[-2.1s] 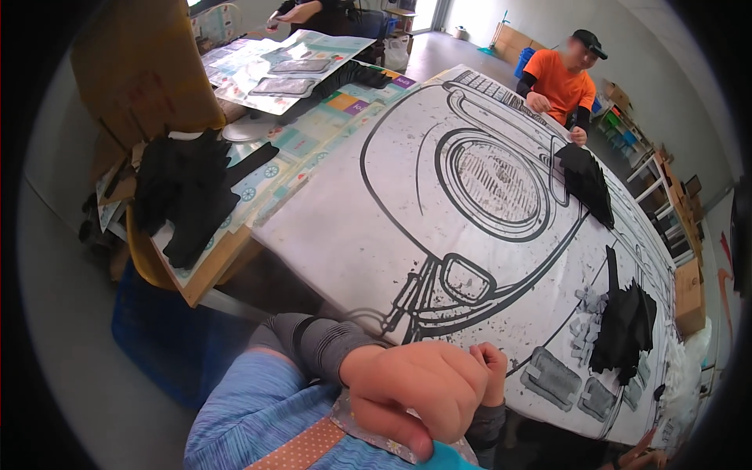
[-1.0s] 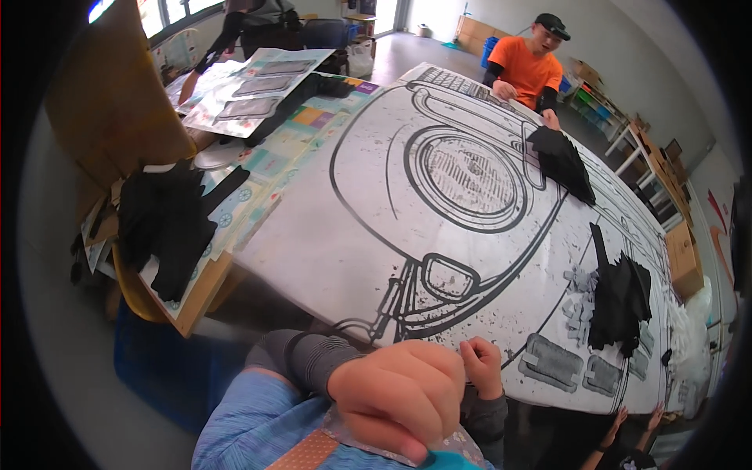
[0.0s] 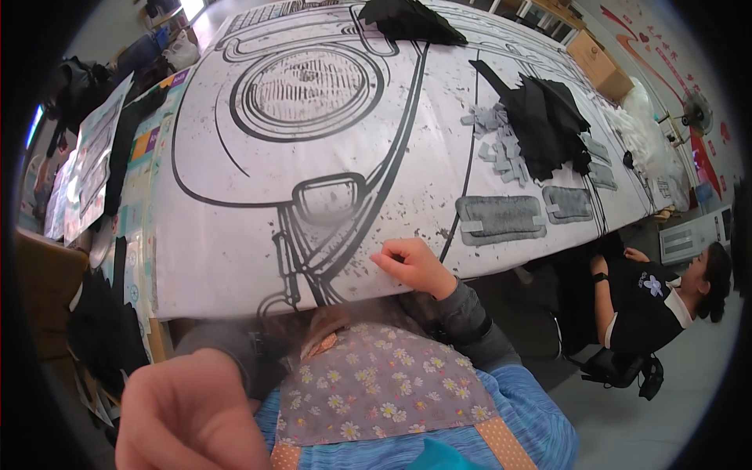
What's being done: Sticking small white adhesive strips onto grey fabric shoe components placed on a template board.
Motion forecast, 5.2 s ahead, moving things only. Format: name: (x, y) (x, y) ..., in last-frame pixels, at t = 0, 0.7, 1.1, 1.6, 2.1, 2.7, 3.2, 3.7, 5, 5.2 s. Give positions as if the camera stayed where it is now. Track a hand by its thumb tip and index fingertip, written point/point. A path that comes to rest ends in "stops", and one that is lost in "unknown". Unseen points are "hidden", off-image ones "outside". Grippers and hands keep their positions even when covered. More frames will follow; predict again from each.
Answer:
left hand: outside outside/(352, 468) outside outside outside/(283, 442) (286, 250)/(285, 241) (289, 252)/(286, 242) (290, 252)/(287, 240) (101, 223)/(106, 222) (114, 218)/(117, 218)

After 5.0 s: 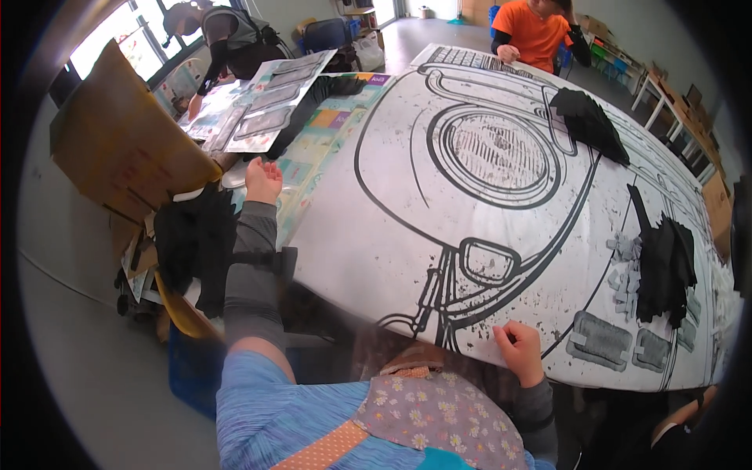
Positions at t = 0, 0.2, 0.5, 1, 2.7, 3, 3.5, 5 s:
printed template board with grey fabric pads: (276, 100) (276, 100) (276, 100) (276, 100) (276, 100) (276, 100) (276, 100) (317, 109)
left hand: (258, 156)/(262, 158) (272, 160)/(275, 162) (319, 168)/(324, 169) (327, 175)/(332, 177) (313, 202)/(317, 198) (314, 203)/(318, 199) (314, 202)/(317, 198) (285, 233)/(281, 212)

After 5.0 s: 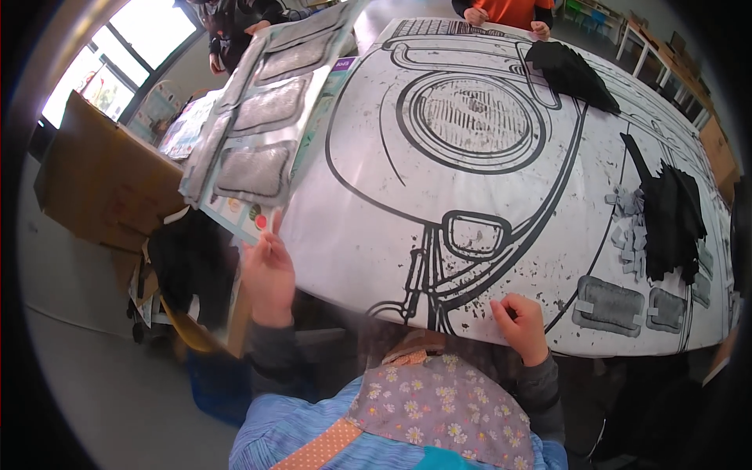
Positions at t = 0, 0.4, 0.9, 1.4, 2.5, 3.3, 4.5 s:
printed template board with grey fabric pads: (268, 112) (424, 167) (468, 233) (462, 235) (442, 242) stops
small pale adhesive strip: hidden hidden hidden hidden hidden (643, 237) (494, 352)
left hand: (261, 239)/(256, 219) (338, 292)/(335, 265) (322, 296)/(326, 269) (302, 290)/(307, 267) (270, 269)/(274, 261) (377, 296)/(382, 287) (481, 358)/(488, 341)
right hand: (495, 305)/(504, 316) (525, 319)/(527, 330) (620, 320)/(623, 325) (629, 294)/(633, 297) (631, 253)/(638, 251) (645, 248)/(645, 244) (510, 353)/(510, 349)

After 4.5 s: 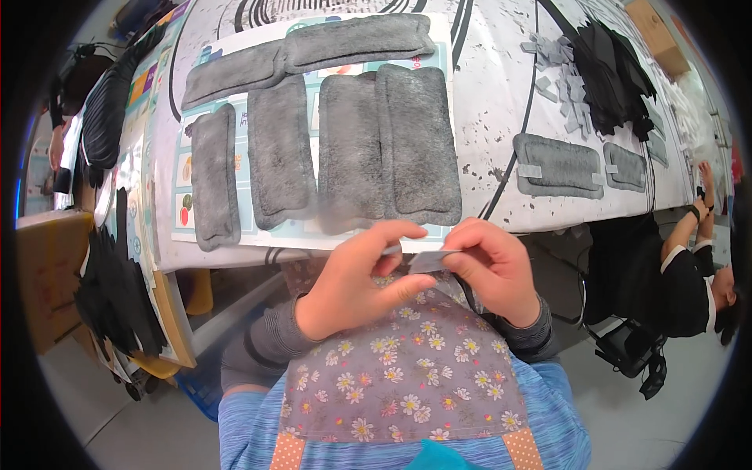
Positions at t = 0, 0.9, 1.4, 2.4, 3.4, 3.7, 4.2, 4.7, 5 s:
small pale adhesive strip: (428, 261) (465, 202) (445, 211) (432, 211) stops
small pale adhesive strip: (391, 250) (425, 280) (424, 273) (419, 262) hidden hidden hidden (406, 248) (445, 62)
left hand: (415, 272)/(415, 247) (410, 287)/(406, 278) (409, 280)/(409, 269) (404, 268)/(397, 263) (412, 258)/(400, 252) (413, 253)/(401, 247) (421, 238)/(416, 228) (409, 256)/(405, 246) (345, 254)/(342, 254)
right hand: (450, 256)/(447, 250) (459, 236)/(460, 221) (444, 243)/(449, 231) (432, 235)/(437, 234) (448, 249)/(444, 229) (440, 253)/(435, 222) (442, 252)/(443, 225) (428, 242)/(428, 232) (462, 57)/(461, 54)

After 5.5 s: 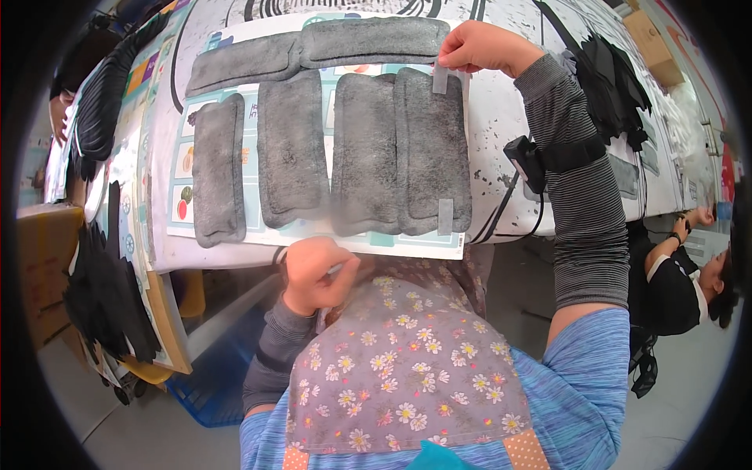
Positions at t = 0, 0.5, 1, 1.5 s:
left hand: (353, 259)/(348, 260) (355, 260)/(350, 260) (357, 259)/(351, 260) (318, 256)/(336, 235)
right hand: (440, 64)/(445, 65) (438, 69)/(442, 69) (435, 79)/(455, 66) (424, 71)/(446, 65)

